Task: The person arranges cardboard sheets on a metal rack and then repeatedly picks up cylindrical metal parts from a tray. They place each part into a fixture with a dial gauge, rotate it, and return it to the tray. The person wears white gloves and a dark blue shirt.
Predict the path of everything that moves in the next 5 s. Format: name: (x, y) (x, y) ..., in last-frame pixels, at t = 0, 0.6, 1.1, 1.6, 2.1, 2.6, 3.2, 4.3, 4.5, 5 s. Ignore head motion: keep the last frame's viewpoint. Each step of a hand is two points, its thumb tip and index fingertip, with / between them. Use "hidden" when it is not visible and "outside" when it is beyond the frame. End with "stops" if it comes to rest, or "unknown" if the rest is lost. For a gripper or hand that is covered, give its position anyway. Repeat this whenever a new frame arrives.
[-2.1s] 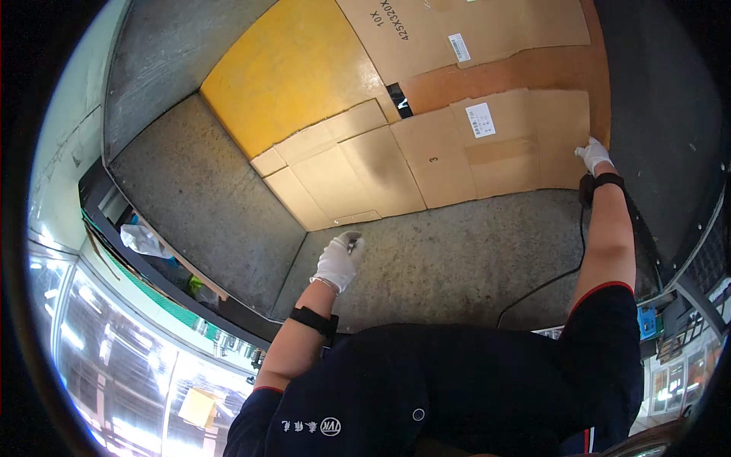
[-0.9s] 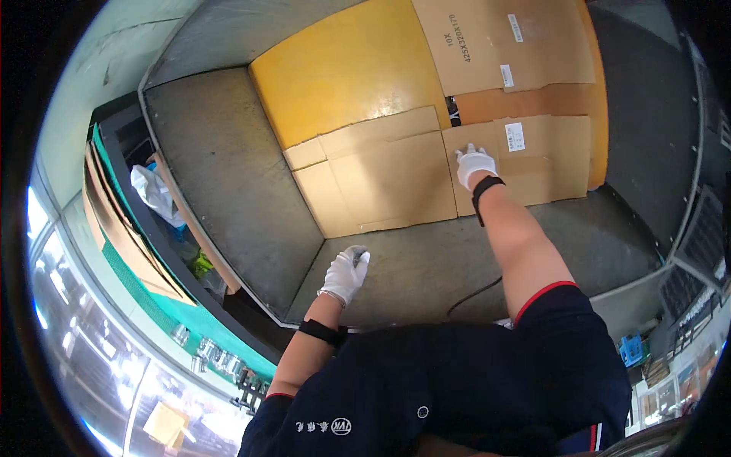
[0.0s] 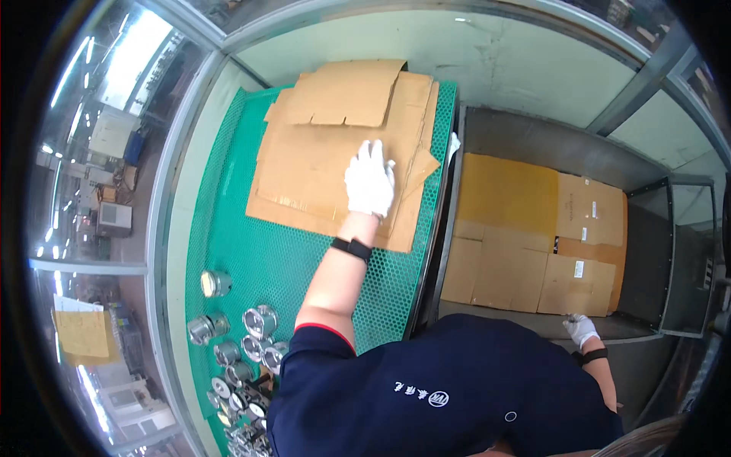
plain brown cardboard sheet: (343, 94) (344, 123) (330, 147) stops
left hand: (389, 165)/(376, 145) (343, 177)/(345, 158) (500, 399)/(499, 346) unknown
right hand: (563, 325)/(568, 323) (556, 363)/(559, 361) (567, 313)/(570, 305) (581, 315)/(581, 307) (553, 280)/(554, 270) (500, 325)/(498, 320) (426, 371)/(422, 361) outside/(380, 455) outside outside

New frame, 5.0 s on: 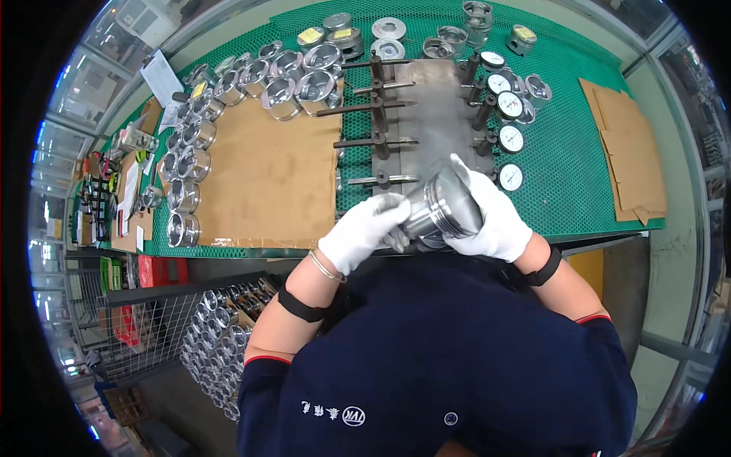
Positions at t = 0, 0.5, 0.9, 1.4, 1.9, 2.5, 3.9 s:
silver metal piston: (440, 206) (456, 189) (451, 171) (450, 171) (453, 169) (571, 127) (560, 96)
left hand: (411, 202)/(414, 196) (446, 212)/(444, 156) (451, 195)/(445, 139) (453, 200)/(442, 138) (449, 193)/(442, 146) (408, 207)/(406, 192) (308, 100)/(292, 104)
right hand: (446, 238)/(455, 155) (463, 219)/(472, 175) (457, 226)/(465, 191) (457, 225)/(464, 193) (460, 223)/(474, 182) (572, 138)/(566, 138) (577, 249)/(571, 247)

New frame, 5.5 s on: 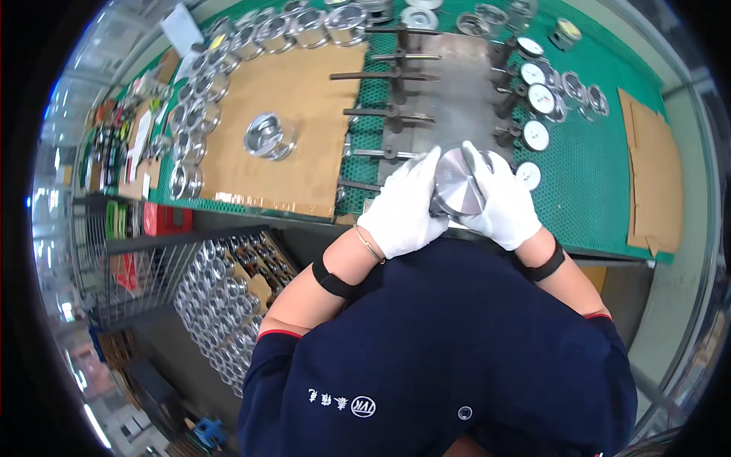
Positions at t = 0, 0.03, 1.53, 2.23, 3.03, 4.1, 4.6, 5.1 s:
silver metal piston: (459, 181) (460, 181) (471, 177) (578, 133) (589, 122) stops
silver metal piston: (268, 136) (268, 136) (268, 136) (266, 137) (389, 172) (466, 160) (465, 158) (488, 194)
left hand: (438, 211)/(442, 153) (444, 210)/(444, 149) (470, 188)/(470, 138) (288, 139)/(264, 125) (345, 145)/(364, 161) (456, 184)/(460, 122) (455, 184)/(460, 121) (473, 191)/(477, 157)
right hand: (463, 212)/(468, 144) (461, 210)/(468, 145) (483, 206)/(502, 161) (576, 141)/(571, 142) (470, 211)/(473, 141) (462, 220)/(477, 183) (462, 220)/(480, 182) (495, 205)/(510, 163)

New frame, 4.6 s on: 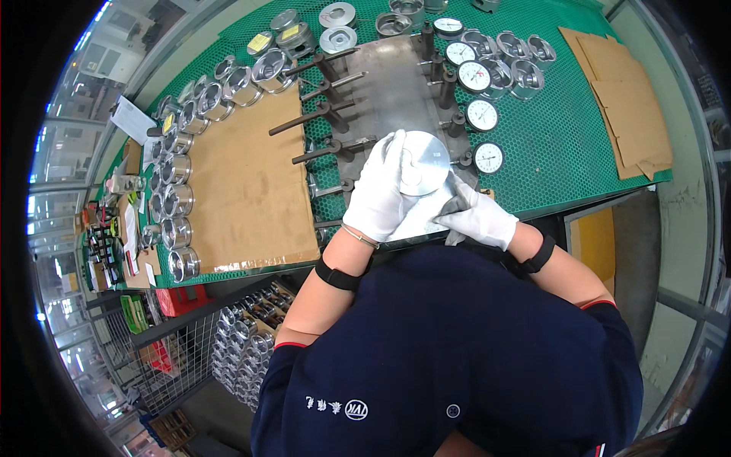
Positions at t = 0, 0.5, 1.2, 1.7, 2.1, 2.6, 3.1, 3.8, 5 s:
silver metal piston: (420, 163) (454, 193) (570, 74) hidden hidden hidden hidden hidden hidden
bunch of silver pistons: hidden hidden hidden hidden (345, 404) (345, 404) (307, 369) (327, 373) (294, 362)
bunch of silver pistons: hidden hidden hidden hidden hidden (341, 420) (341, 420) (341, 420) (343, 399)
left hand: (421, 191)/(402, 130) (432, 197)/(426, 162) (376, 278)/(371, 271) (395, 345)/(388, 348) (391, 375)/(393, 377) (434, 387)/(442, 385) (455, 362)/(468, 356) (447, 363)/(457, 355) (354, 381)/(347, 391)
right hand: (439, 222)/(448, 176) (463, 200)/(466, 152) (569, 82)/(562, 77) (578, 72)/(572, 69) (441, 52)/(420, 34) (305, 376)/(294, 371) (320, 365)/(317, 366) (315, 371)/(309, 357) (302, 373)/(286, 351)

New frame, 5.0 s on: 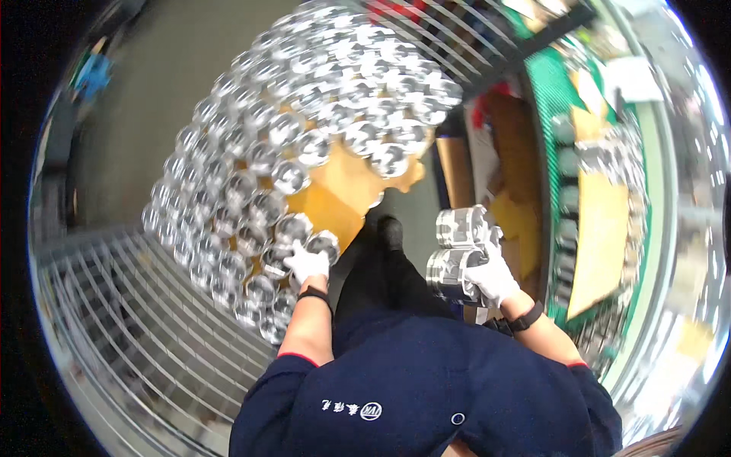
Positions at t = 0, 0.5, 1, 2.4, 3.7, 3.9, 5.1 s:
bunch of silver pistons: (463, 254) (595, 287) (615, 267) (618, 266) hidden hidden hidden
bunch of silver pistons: (299, 248) (295, 247) (367, 256) (622, 207) stops
left hand: (323, 256)/(297, 239) (309, 256)/(291, 241) (359, 273)/(347, 249) (598, 240)/(605, 230) (308, 304)/(298, 303) (304, 307)/(296, 306) (294, 306)/(268, 293)
right hand: (461, 275)/(465, 233) (591, 302)/(595, 277) (615, 260)/(621, 263) (612, 254)/(622, 262) (565, 236)/(582, 226) (566, 234)/(581, 222) (553, 244)/(565, 232)

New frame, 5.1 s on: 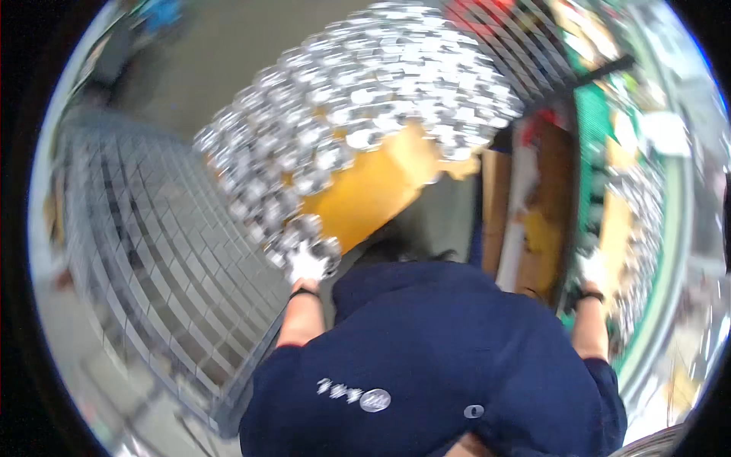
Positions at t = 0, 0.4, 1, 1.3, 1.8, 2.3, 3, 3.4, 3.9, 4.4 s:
bunch of silver pistons: (304, 248) (304, 251) (313, 252) (314, 254) (313, 253) (317, 248) (507, 215) (617, 232) (631, 236) (627, 286)
bunch of silver pistons: (457, 131) (457, 131) (459, 134) (457, 130) (457, 136) (536, 234) (606, 298) stops
left hand: (328, 259)/(305, 241) (318, 259)/(301, 244) (334, 253)/(307, 244) (335, 255)/(309, 249) (331, 256)/(305, 250) (329, 251)/(314, 235) (501, 229)/(508, 211) (609, 244)/(615, 236) (622, 243)/(633, 238) (584, 319)/(589, 310)
right hand: (578, 254)/(589, 247) (533, 261)/(546, 241) (465, 157)/(458, 143) (440, 137)/(452, 128) (448, 144)/(468, 120) (536, 254)/(543, 216) (603, 303)/(605, 290) (606, 365)/(616, 352) (547, 408)/(551, 407) (566, 376)/(565, 374)

